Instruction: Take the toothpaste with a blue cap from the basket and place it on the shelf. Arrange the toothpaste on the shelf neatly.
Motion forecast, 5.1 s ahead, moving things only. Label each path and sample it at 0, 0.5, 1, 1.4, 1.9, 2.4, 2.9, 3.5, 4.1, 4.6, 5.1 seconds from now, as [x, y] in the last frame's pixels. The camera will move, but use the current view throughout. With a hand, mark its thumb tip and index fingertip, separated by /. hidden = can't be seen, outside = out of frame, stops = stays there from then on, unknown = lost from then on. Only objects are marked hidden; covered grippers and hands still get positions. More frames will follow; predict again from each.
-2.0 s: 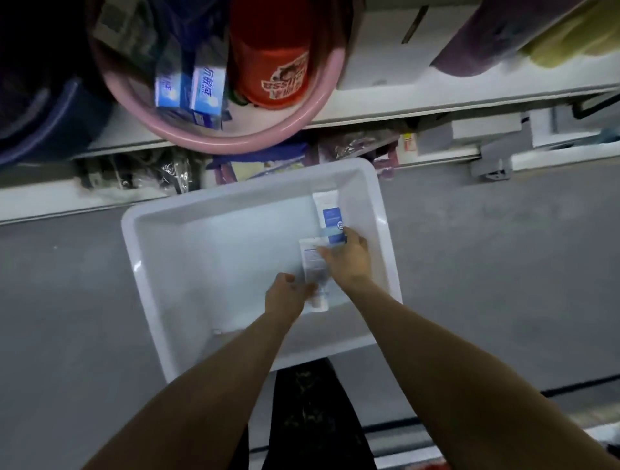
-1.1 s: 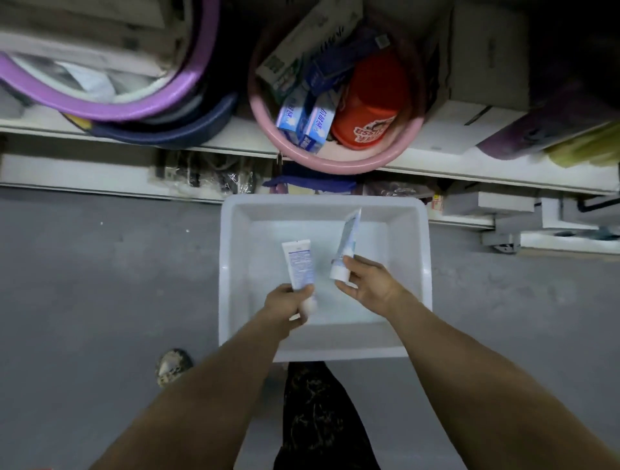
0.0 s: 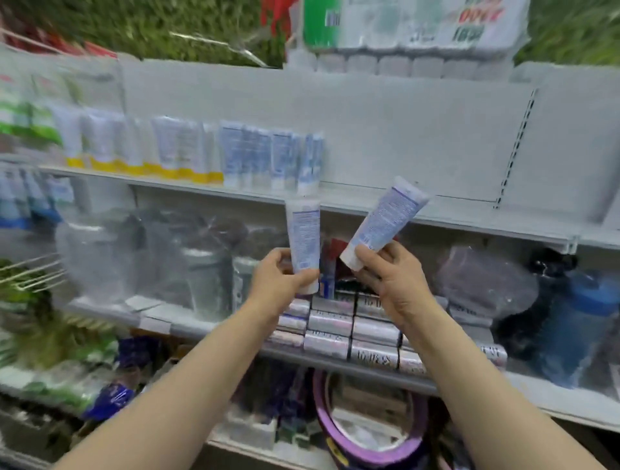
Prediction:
white and blue tube: [304, 242] [264, 140] [264, 148] [264, 152] [265, 153] [262, 146] [262, 146] [262, 146] hidden hidden hidden
white and blue tube: [385, 223] [331, 147] [302, 156] [300, 159] [300, 159] [300, 152] [300, 152] [300, 152] hidden hidden hidden
left hand: [318, 272]/[303, 257] [277, 167]/[259, 158] [281, 175]/[265, 169] [279, 183]/[265, 174] [279, 183]/[263, 174] [278, 182]/[263, 171] [229, 165]/[220, 145] [61, 109]/[60, 80] [68, 85]/[67, 58] [96, 80]/[98, 63] [125, 93]/[130, 100]
right hand: [356, 251]/[363, 240] [313, 167]/[321, 161] [297, 179]/[306, 178] [292, 181]/[304, 180] [292, 183]/[306, 183] [293, 182]/[307, 181] [267, 149]/[301, 147] [103, 120]/[111, 88] [105, 94]/[108, 69] [126, 84]/[127, 66] [132, 99]/[142, 102]

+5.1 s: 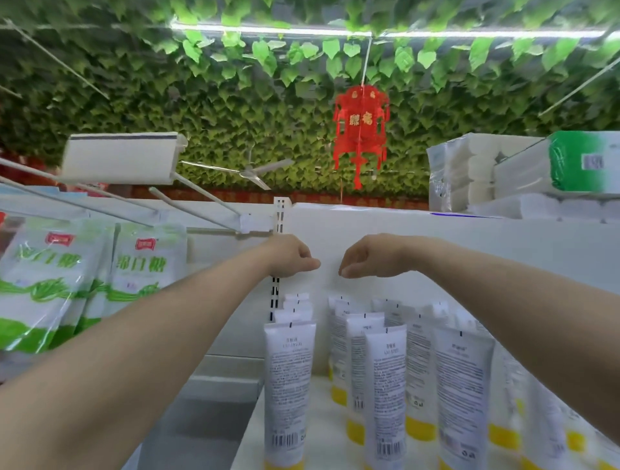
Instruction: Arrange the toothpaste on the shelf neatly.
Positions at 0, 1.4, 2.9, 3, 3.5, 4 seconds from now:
white tube with yellow cap: [296, 297] [300, 297] [309, 302] stops
white tube with yellow cap: [333, 315] [341, 300] [332, 322] stops
left hand: [321, 260]/[310, 267] [314, 267]/[305, 296] [307, 297]/[305, 294] stops
right hand: [341, 272]/[339, 272] [330, 279]/[344, 300] [343, 295]/[345, 294] stops

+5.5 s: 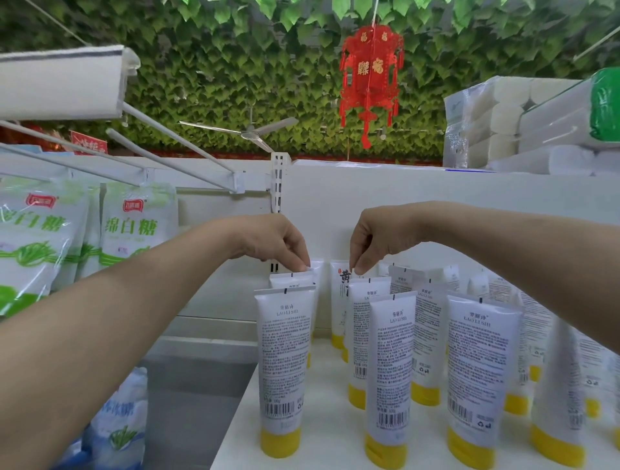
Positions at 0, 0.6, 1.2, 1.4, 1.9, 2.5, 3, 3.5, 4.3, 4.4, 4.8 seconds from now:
left hand: [305, 271]/[308, 268] [308, 267]/[301, 267] [311, 269]/[301, 269] [311, 269]/[302, 269] [312, 268]/[306, 269] [311, 268]/[306, 270] [312, 268]/[306, 268] [313, 269]/[307, 267] [316, 268]/[309, 268] [319, 266]/[309, 267] [309, 246]/[303, 243]
right hand: [355, 272]/[353, 270] [361, 275]/[355, 270] [348, 274]/[351, 270] [344, 274]/[347, 270] [349, 275]/[353, 271] [345, 275]/[348, 271] [346, 274]/[350, 270] [342, 274]/[345, 270] [346, 274]/[349, 270] [343, 271]/[353, 267] [346, 254]/[347, 247]

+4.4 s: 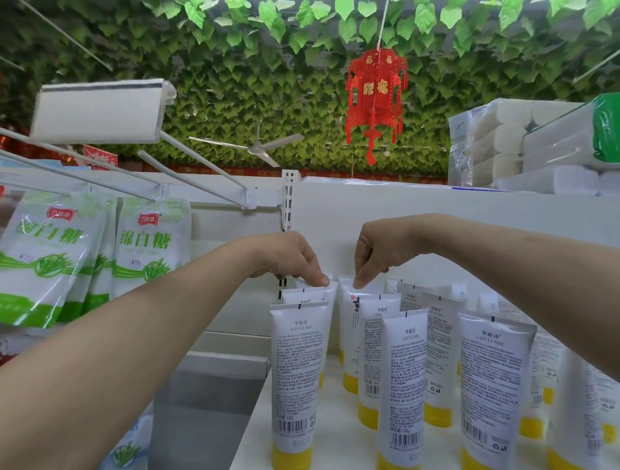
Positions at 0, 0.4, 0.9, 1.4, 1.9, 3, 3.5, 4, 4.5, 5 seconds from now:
white tube with yellow cap: [305, 297] [305, 297] [305, 297] [305, 297] [305, 297] [305, 297] [305, 297] [323, 352] stops
white tube with yellow cap: [342, 313] [342, 313] [352, 280] [353, 280] [353, 282] [355, 283] hidden hidden hidden hidden
left hand: [329, 282]/[318, 282] [319, 261]/[312, 258] [313, 270]/[313, 266] [312, 272]/[314, 269] [311, 273]/[313, 270] [335, 255]/[324, 282] [341, 264]/[317, 295] [318, 281]/[319, 294] [318, 294]/[314, 291] [316, 293]/[311, 292]
right hand: [353, 287]/[362, 283] [355, 270]/[355, 263] [353, 275]/[354, 268] [351, 271]/[352, 268] [349, 276]/[352, 271] [362, 272]/[390, 275] [358, 291]/[395, 303] [368, 299]/[384, 300] [368, 299]/[374, 291] [361, 296]/[367, 291]

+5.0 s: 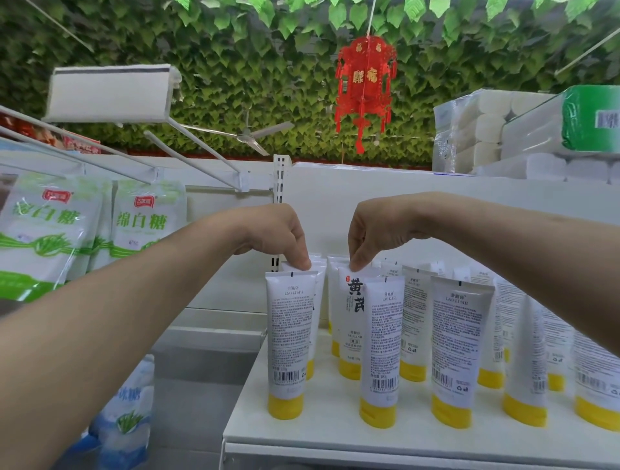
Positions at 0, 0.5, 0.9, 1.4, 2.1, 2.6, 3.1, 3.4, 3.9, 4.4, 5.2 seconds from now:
white tube with yellow cap: [289, 344] [289, 344] [289, 344] [289, 344] [289, 344] [289, 344] [298, 337] [307, 336] [310, 333] [304, 335] [305, 337]
white tube with yellow cap: [382, 350] [382, 350] [382, 350] [382, 350] [382, 350] [382, 350] [378, 342] [370, 340] [358, 336] [365, 337] [368, 338]
left hand: [307, 267]/[302, 265] [309, 267]/[304, 265] [310, 267]/[305, 264] [313, 269]/[306, 265] [312, 262]/[310, 256] [320, 267]/[308, 274] [331, 254]/[311, 279] [311, 281]/[315, 279] [316, 279]/[307, 275] [311, 277]/[300, 273] [311, 276]/[301, 273]
right hand: [347, 269]/[353, 265] [352, 271]/[357, 265] [348, 271]/[354, 264] [349, 272]/[353, 266] [347, 253]/[353, 249] [356, 266]/[382, 268] [360, 277]/[394, 287] [365, 278]/[380, 283] [357, 281]/[361, 272] [365, 279]/[372, 273] [370, 281]/[378, 275]

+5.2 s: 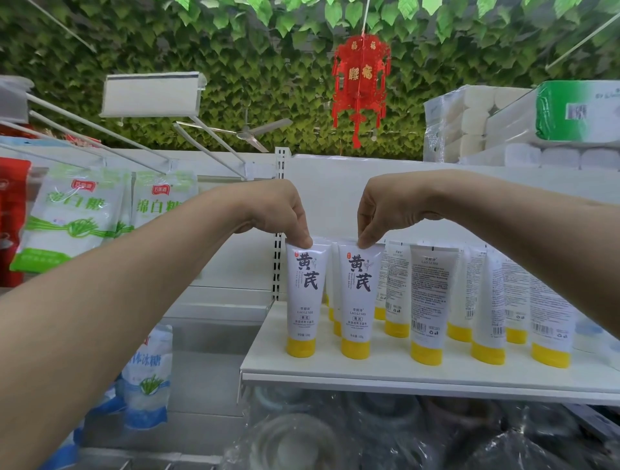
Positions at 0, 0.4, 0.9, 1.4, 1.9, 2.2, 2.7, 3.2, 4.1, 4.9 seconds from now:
white tube with yellow cap: [358, 300] [358, 300] [358, 300] [360, 300] [347, 294] stops
white tube with yellow cap: hidden hidden hidden hidden hidden [370, 248] [370, 248] [376, 247] [388, 253] [386, 258]
left hand: [309, 245]/[301, 243] [312, 248]/[305, 242] [317, 248]/[308, 243] [321, 232]/[308, 229] [374, 199]/[369, 194] [404, 203]/[396, 197] [397, 206]/[385, 214] [406, 225]/[388, 238] [396, 224]/[380, 228] [389, 239]/[380, 231]
right hand: [358, 248]/[364, 242] [357, 247]/[361, 242] [358, 249]/[363, 243] [355, 243]/[361, 238] [407, 194]/[399, 186] [439, 197]/[425, 185] [424, 213]/[417, 213] [406, 207]/[420, 235] [417, 230]/[430, 235] [421, 242]/[418, 231]

